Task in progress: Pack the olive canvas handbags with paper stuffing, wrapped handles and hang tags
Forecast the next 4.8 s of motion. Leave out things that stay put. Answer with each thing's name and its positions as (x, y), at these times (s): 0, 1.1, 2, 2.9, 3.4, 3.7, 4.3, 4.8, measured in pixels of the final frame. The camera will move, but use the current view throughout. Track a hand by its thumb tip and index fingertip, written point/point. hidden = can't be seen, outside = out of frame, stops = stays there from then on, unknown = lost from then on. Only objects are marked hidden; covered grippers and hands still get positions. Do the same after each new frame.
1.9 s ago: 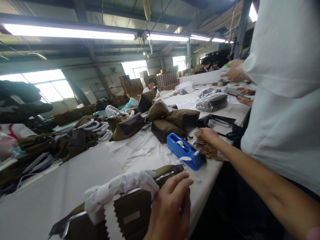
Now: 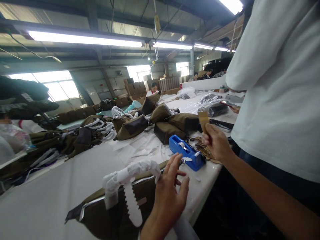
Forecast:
olive canvas handbag: (125, 203) (114, 231) outside (121, 229) (127, 226) (128, 218) (128, 216) (128, 211)
brown cardboard hang tag: (203, 121) outside hidden outside outside outside outside outside
left hand: (185, 179)/(182, 156) outside (103, 221)/(122, 215) outside outside (118, 234)/(123, 228) (117, 235)/(120, 230) (119, 233)/(123, 230)
right hand: (205, 124)/(207, 133) outside (116, 216)/(113, 222) (127, 237)/(121, 228) (137, 238)/(130, 232) outside/(127, 230) outside/(126, 223) (130, 228)/(128, 220)

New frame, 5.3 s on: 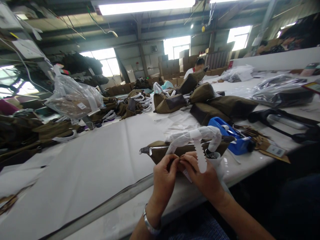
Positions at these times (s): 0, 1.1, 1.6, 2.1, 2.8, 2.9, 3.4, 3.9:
olive canvas handbag: (184, 151) (184, 150) (184, 152) (185, 150) (184, 156) (186, 157) (188, 169) (187, 183)
brown cardboard hang tag: (185, 171) (181, 166) (180, 167) (181, 168) (182, 171) (182, 171) (183, 174) (170, 158)
left hand: (178, 160)/(180, 161) (179, 161)/(181, 162) (179, 163)/(180, 164) (179, 161)/(180, 163) (169, 152)/(167, 143) (164, 153)/(158, 141) (152, 152)/(155, 162) (158, 159)/(158, 149)

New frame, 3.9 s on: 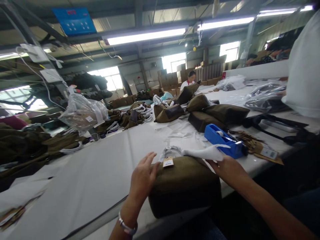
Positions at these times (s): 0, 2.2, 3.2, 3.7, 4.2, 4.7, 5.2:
olive canvas handbag: (184, 183) (217, 106) hidden hidden (218, 104) stops
olive canvas handbag: hidden hidden (126, 119) (127, 119) (138, 110) (159, 152) (158, 180)
left hand: (158, 163)/(157, 154) (192, 145)/(194, 140) unknown
right hand: (206, 157)/(203, 154) (209, 107)/(215, 102) (129, 124)/(136, 119) (130, 120)/(133, 117) (141, 108)/(141, 107) (170, 151)/(169, 151) (187, 163)/(179, 157)

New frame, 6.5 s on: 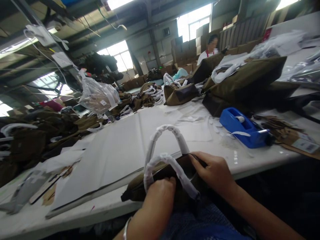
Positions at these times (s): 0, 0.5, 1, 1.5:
olive canvas handbag: (165, 179) (175, 169) (170, 168) (169, 166)
right hand: (192, 156)/(188, 156) (196, 156)/(193, 145) (188, 157)/(180, 158) (182, 152)/(181, 128)

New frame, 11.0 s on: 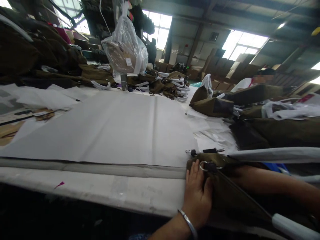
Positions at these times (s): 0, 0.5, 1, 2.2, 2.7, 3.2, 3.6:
olive canvas handbag: (245, 193) (216, 174) stops
white stuffing paper sheet: (118, 130) (122, 132) (111, 132) (139, 159) (144, 156) (154, 157) (149, 156)
left hand: (210, 180)/(205, 163) (179, 160)/(174, 150) (174, 151)/(170, 148) (73, 132)/(67, 128) (73, 133)/(65, 131) (115, 145)/(117, 141) (155, 178)/(148, 167)

